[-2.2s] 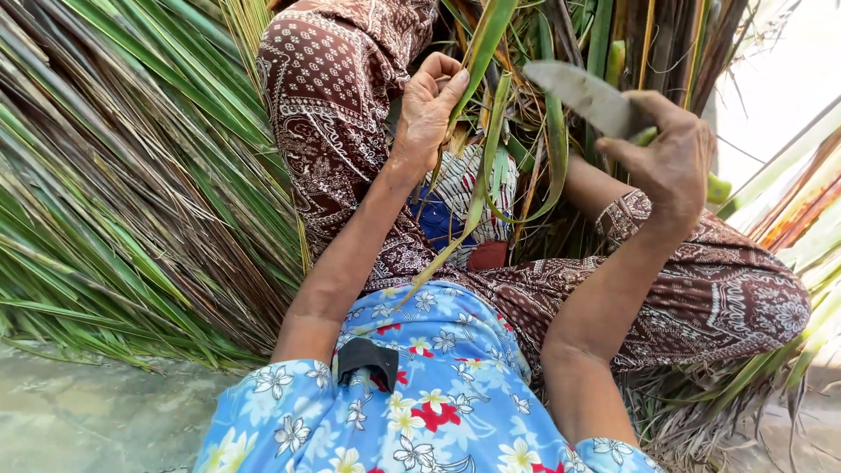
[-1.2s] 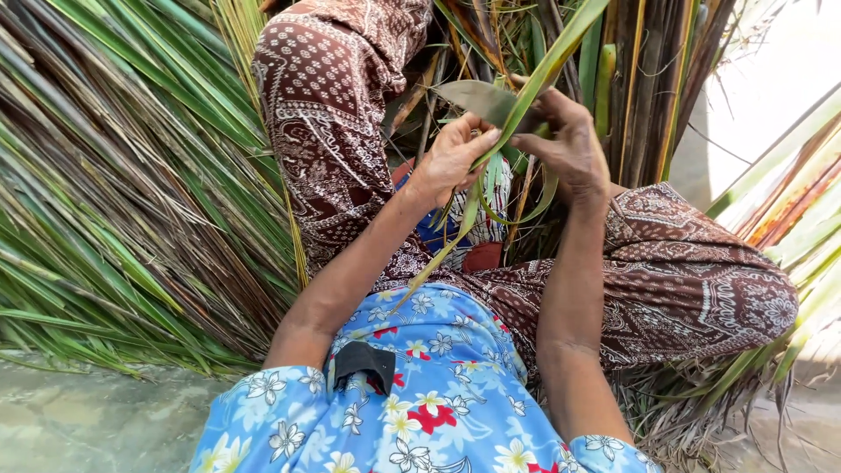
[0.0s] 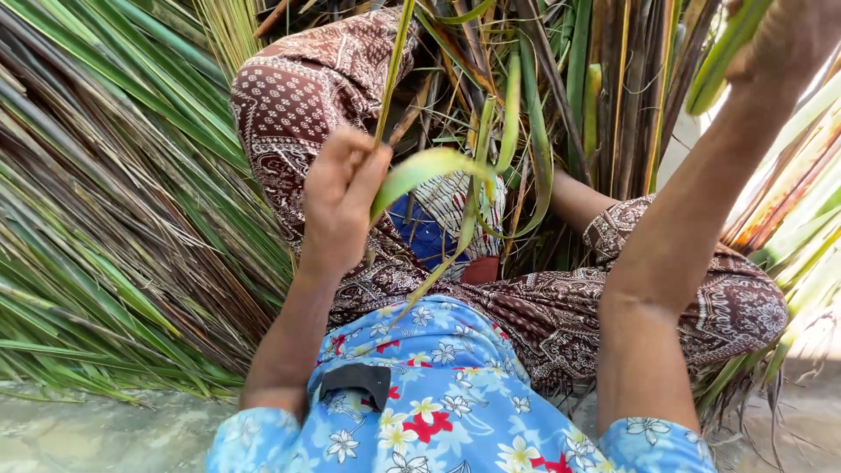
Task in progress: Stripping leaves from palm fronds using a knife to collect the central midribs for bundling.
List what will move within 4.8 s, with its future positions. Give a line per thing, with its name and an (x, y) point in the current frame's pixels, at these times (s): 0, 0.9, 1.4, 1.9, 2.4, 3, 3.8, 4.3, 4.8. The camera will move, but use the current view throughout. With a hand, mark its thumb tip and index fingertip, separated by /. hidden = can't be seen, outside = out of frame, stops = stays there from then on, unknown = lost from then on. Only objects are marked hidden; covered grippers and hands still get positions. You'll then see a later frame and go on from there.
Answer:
knife with green handle: (742, 26) (527, 112) (502, 130) (501, 148) (482, 149) (581, 116) (523, 150) (475, 178) (471, 176)
green palm leaflet with thin midrib: (399, 46) (526, 51) (541, 73) (537, 80) (523, 75) (534, 124) (497, 86) (521, 92) (512, 92)
left hand: (382, 156)/(384, 165) (486, 118)/(495, 122) (494, 116)/(497, 104) (489, 139)/(494, 126) (457, 165)/(461, 158) (372, 282)/(374, 295) (422, 201)/(423, 210) (463, 171)/(471, 156) (459, 172)/(461, 173)
right hand: outside (538, 118)/(537, 84) (501, 124)/(498, 102) (504, 143)/(494, 118) (490, 148)/(485, 128) (575, 81)/(580, 69) (540, 150)/(516, 107) (479, 171)/(469, 153) (478, 161)/(478, 147)

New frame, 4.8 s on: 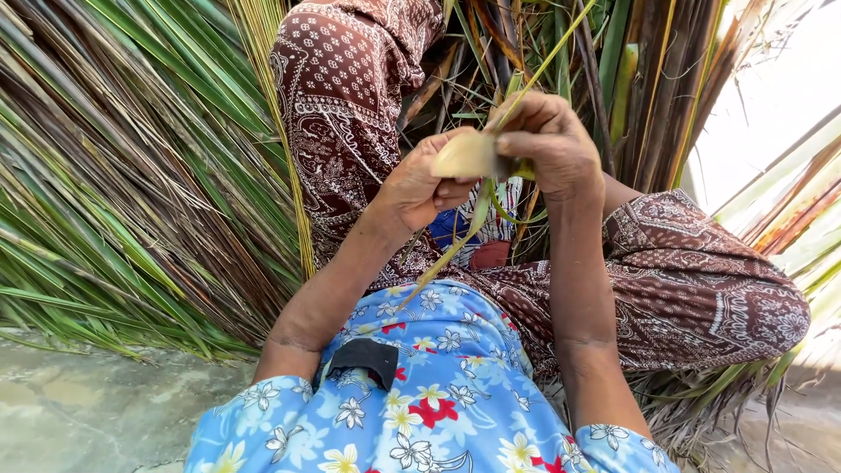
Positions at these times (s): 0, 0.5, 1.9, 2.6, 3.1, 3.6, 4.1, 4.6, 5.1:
knife with green handle: (489, 158) (575, 116) (602, 104) (579, 103) (517, 112) (588, 98) (554, 83) (493, 136) (496, 129)
green palm leaflet with thin midrib: (541, 68) (549, 115) (371, 140) (443, 134) (449, 139) (409, 194) (397, 202) (406, 184) (402, 177)
left hand: (476, 152)/(478, 154) (433, 239)/(422, 247) (425, 74)/(426, 80) (476, 127)/(480, 123) (472, 129)/(472, 136) (427, 190)/(431, 202) (423, 190)/(425, 203) (432, 154)/(432, 160) (432, 153)/(440, 152)
right hand: (498, 142)/(499, 126) (570, 102)/(583, 88) (592, 109)/(582, 67) (575, 77)/(576, 55) (515, 115)/(519, 92) (582, 75)/(591, 62) (564, 91)/(581, 40) (505, 141)/(496, 109) (497, 124)/(500, 104)

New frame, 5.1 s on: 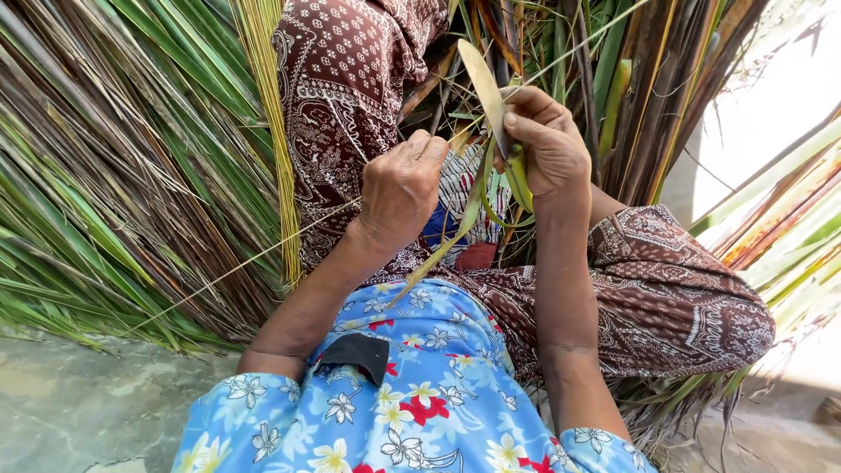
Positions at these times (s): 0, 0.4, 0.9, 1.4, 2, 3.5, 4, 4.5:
knife with green handle: (499, 126) (548, 111) (586, 96) (590, 91) (660, 97) (585, 95) (801, 174) (570, 66)
green palm leaflet with thin midrib: (401, 168) (382, 188) (337, 227) (150, 116) (167, 29) hidden hidden hidden
dry brown palm leaflet: hidden hidden hidden hidden hidden (512, 50) outside outside
left hand: (433, 146)/(442, 145) (422, 165)/(429, 164) (383, 191)/(387, 217) (78, 109)/(67, 115) (172, 117)/(167, 89) (528, 34)/(538, 23) outside (448, 13)/(452, 12)
right hand: (501, 121)/(505, 102) (538, 102)/(544, 85) (594, 91)/(607, 65) (567, 95)/(581, 66) (644, 116)/(638, 106) (563, 114)/(572, 122) outside/(821, 99) (557, 94)/(589, 17)

